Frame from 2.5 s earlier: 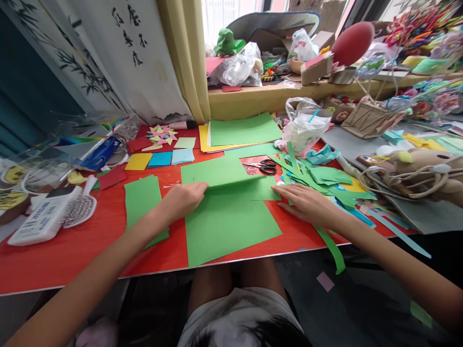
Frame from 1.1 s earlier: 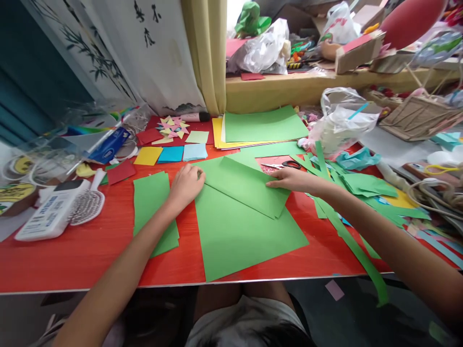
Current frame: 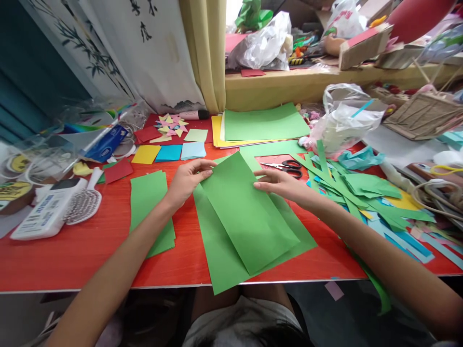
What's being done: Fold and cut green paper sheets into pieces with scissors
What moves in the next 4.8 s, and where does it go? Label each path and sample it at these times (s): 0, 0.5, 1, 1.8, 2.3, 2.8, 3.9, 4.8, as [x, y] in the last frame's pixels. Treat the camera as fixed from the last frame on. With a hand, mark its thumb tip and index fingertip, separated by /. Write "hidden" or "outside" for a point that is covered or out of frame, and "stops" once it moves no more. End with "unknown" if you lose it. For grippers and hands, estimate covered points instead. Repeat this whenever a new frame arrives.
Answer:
folded green paper: [247, 210] [243, 207] [239, 208] [240, 209] [241, 207] [232, 186] [221, 173] [221, 175]
left hand: [214, 172]/[216, 166] [219, 174]/[218, 161] [219, 173]/[216, 162] [217, 171]/[216, 164] [216, 171]/[215, 163] [201, 162]/[198, 155] [189, 156]/[184, 151] [190, 155]/[187, 152]
right hand: [254, 184]/[250, 177] [251, 186]/[248, 188] [249, 189]/[245, 190] [250, 189]/[250, 194] [250, 188]/[249, 192] [252, 192]/[242, 185] [256, 206]/[247, 166] [253, 204]/[243, 181]

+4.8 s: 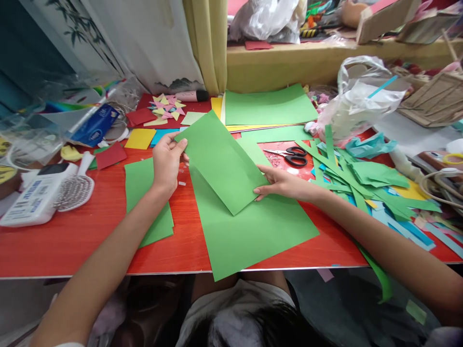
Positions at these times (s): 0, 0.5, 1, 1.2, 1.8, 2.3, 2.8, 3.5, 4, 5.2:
folded green paper: [221, 161] [221, 161] [221, 162] [221, 162] [225, 169] [246, 183] [220, 145] [175, 99] hidden [175, 95]
black-handled scissors: [289, 154] [289, 154] [289, 154] [289, 154] [289, 154] [289, 154] [288, 155] [273, 151] [263, 182] [266, 178]
left hand: [188, 139]/[184, 135] [187, 138]/[184, 136] [186, 138]/[182, 137] [186, 138]/[182, 137] [192, 141]/[188, 137] [227, 167]/[220, 160] [215, 159]/[204, 167] [178, 130]/[175, 135] unknown
right hand: [255, 192]/[244, 168] [255, 193]/[244, 173] [254, 193]/[246, 176] [255, 193]/[245, 176] [254, 176]/[252, 183] [256, 174]/[251, 175] [286, 153]/[283, 153] [277, 160]/[267, 149] [254, 190]/[248, 185] [257, 183]/[249, 182]

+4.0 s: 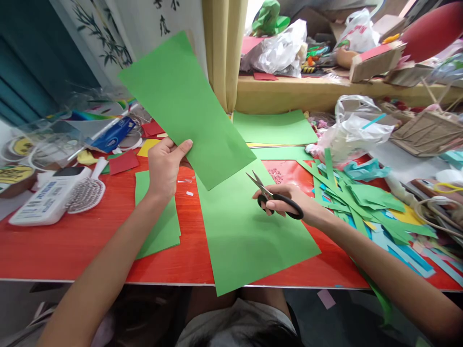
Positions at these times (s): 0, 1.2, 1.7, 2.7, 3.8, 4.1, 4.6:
folded green paper: hidden [198, 117] [204, 120] [201, 117] [201, 117] [207, 122] [209, 125]
right hand: [262, 204]/[255, 199] [265, 198]/[255, 196] [263, 198]/[254, 197] [259, 199]/[256, 202] [258, 200]/[262, 207] [258, 197]/[259, 206] [257, 199]/[267, 211]

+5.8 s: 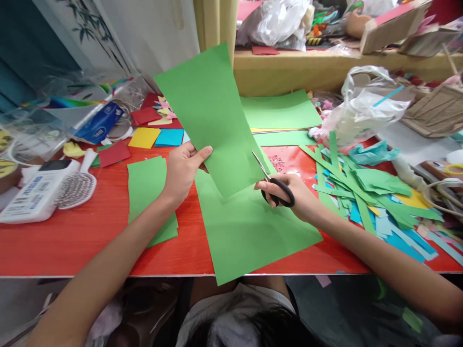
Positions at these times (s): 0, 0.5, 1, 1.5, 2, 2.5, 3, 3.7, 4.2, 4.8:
folded green paper: [214, 120] [216, 121] [218, 123] [219, 125] [222, 128] [223, 129] [226, 132] [229, 135] [232, 137] [234, 139]
left hand: [213, 148]/[208, 155] [213, 148]/[207, 157] [215, 150]/[209, 157] [216, 151]/[207, 161] [219, 153]/[207, 165] [220, 155]/[208, 166] [222, 157]/[212, 168] [224, 159]/[216, 167] [226, 161]/[218, 169] [228, 162]/[221, 168]

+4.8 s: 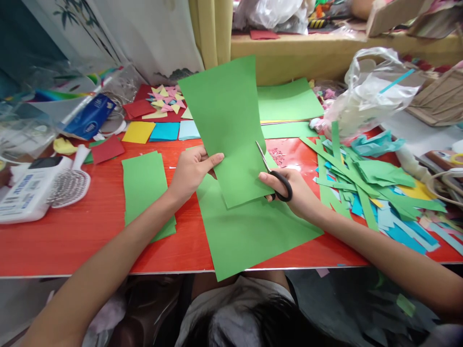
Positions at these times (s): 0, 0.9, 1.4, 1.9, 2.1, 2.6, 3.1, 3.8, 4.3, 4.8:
folded green paper: [231, 131] [234, 133] [236, 136] [237, 137] [238, 138] [240, 143] [241, 146] [245, 153] [246, 157] [245, 157]
left hand: [226, 156]/[218, 162] [228, 157]/[221, 163] [229, 158]/[222, 165] [231, 160]/[223, 168] [231, 160]/[224, 167] [233, 163]/[228, 167] [234, 164]/[229, 169] [237, 169]/[232, 171] [239, 172]/[233, 174] [239, 172]/[234, 175]

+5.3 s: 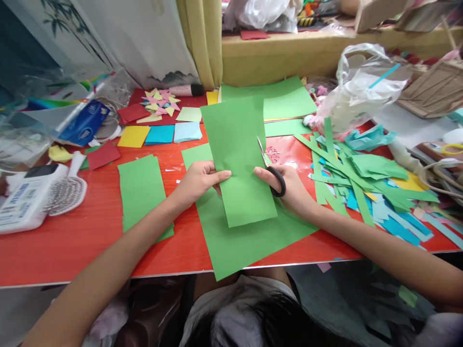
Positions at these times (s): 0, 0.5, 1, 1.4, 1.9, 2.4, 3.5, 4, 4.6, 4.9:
folded green paper: [240, 160] [243, 164] [244, 168] [247, 170] [248, 173] [253, 180] [256, 187] [223, 152] [209, 144] [213, 146]
black-handled scissors: [270, 169] [271, 167] [274, 166] [275, 165] [276, 166] [279, 162] [281, 162] [292, 137] [249, 174] [249, 174]
left hand: [235, 174]/[231, 177] [237, 177]/[231, 181] [239, 180]/[232, 185] [243, 183]/[237, 186] [245, 186]/[235, 193] [249, 191]/[238, 198] [250, 194]/[243, 198] [219, 160]/[215, 162] [209, 152]/[202, 156] [212, 155]/[202, 162]
right hand: [257, 170]/[262, 185] [258, 168]/[273, 184] [259, 168]/[275, 181] [262, 164]/[276, 180] [264, 160]/[279, 178] [267, 157]/[271, 174] [271, 155]/[274, 170] [278, 142]/[287, 128] [271, 155]/[275, 142] [270, 153]/[274, 151]

